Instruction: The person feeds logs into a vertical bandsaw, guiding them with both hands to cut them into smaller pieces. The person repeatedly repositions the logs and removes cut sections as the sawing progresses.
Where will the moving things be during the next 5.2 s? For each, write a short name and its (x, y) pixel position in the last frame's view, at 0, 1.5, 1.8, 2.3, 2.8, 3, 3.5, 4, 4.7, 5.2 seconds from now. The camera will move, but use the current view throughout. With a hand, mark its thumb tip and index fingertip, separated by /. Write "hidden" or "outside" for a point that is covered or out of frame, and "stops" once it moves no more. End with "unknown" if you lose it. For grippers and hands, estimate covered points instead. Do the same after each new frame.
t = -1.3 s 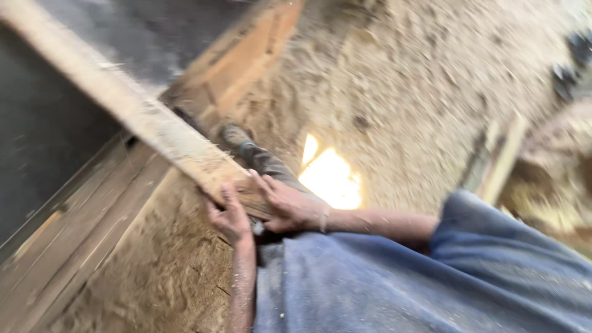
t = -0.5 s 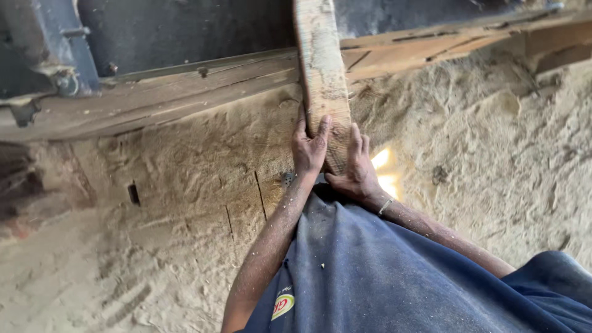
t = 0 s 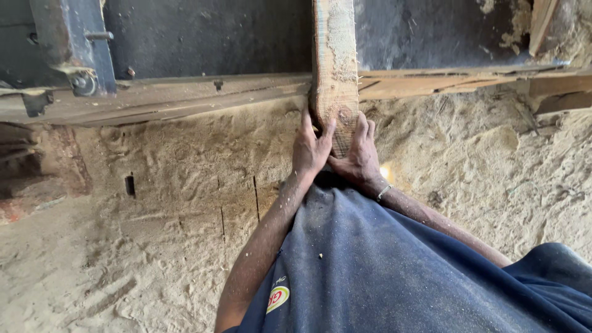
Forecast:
pale sawn plank with tapered end: (336, 69) outside outside outside outside outside hidden hidden hidden hidden
wood slab with knotted brown bark: (546, 26) (546, 26) (546, 26) outside outside (391, 32) (311, 73) (312, 69) (320, 48) (321, 16)
left hand: (334, 120)/(309, 104) (339, 52)/(327, 52) (338, 38)/(338, 38) (345, 54)/(342, 58) (388, 91)/(371, 88) (376, 96)/(370, 100) (333, 154)/(331, 153) (329, 145)/(327, 147) (330, 107)/(328, 114) (352, 134)/(319, 92)
right hand: (325, 153)/(361, 113) (337, 71)/(352, 46) (342, 47)/(352, 30) outside (446, 48)/(488, 14) (372, 134)/(413, 91) (334, 189)/(356, 145) (327, 181)/(350, 139) (328, 156)/(354, 119) (334, 113)/(355, 75)

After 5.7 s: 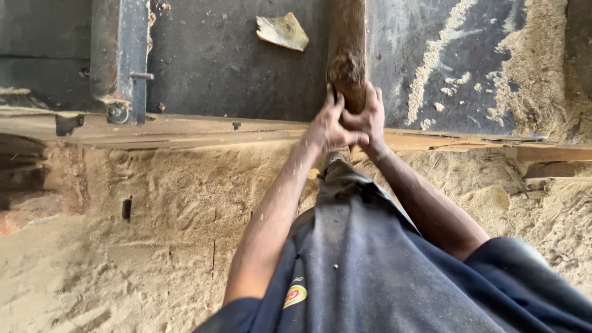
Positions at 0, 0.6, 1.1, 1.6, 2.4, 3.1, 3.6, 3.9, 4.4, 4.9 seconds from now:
wood slab with knotted brown bark: (347, 54) (345, 59) (357, 27) outside hidden hidden hidden hidden hidden hidden
wood slab with furrowed grey bark: hidden hidden outside (544, 82) (426, 79) (309, 153) (315, 143) (324, 121) (337, 68) (336, 40)
left hand: (367, 142)/(338, 88) (351, 153)/(335, 108) (353, 104)/(349, 71) (364, 159)/(367, 160) (351, 149)/(354, 162) (308, 243)/(301, 219) (309, 212)/(301, 194) (317, 195)/(309, 176) (333, 124)/(319, 124) (324, 82)/(313, 82)
right hand: (343, 108)/(365, 82) (340, 106)/(361, 82) (349, 57)/(383, 31) unknown

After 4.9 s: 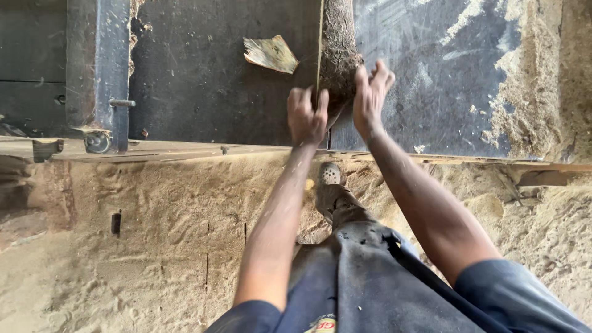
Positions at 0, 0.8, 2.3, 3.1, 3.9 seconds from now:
wood slab with furrowed grey bark: (339, 51) (336, 20) hidden hidden hidden
thick round log with bark: hidden hidden outside (483, 107) (352, 228)
left hand: (326, 94)/(315, 93) (290, 79)/(292, 94) (390, 162)/(395, 151) (459, 171)/(423, 123) (352, 322)/(315, 270)
right hand: (358, 73)/(373, 62) (352, 134)/(355, 111) (585, 170)/outside (452, 119)/(509, 105) (345, 284)/(385, 238)

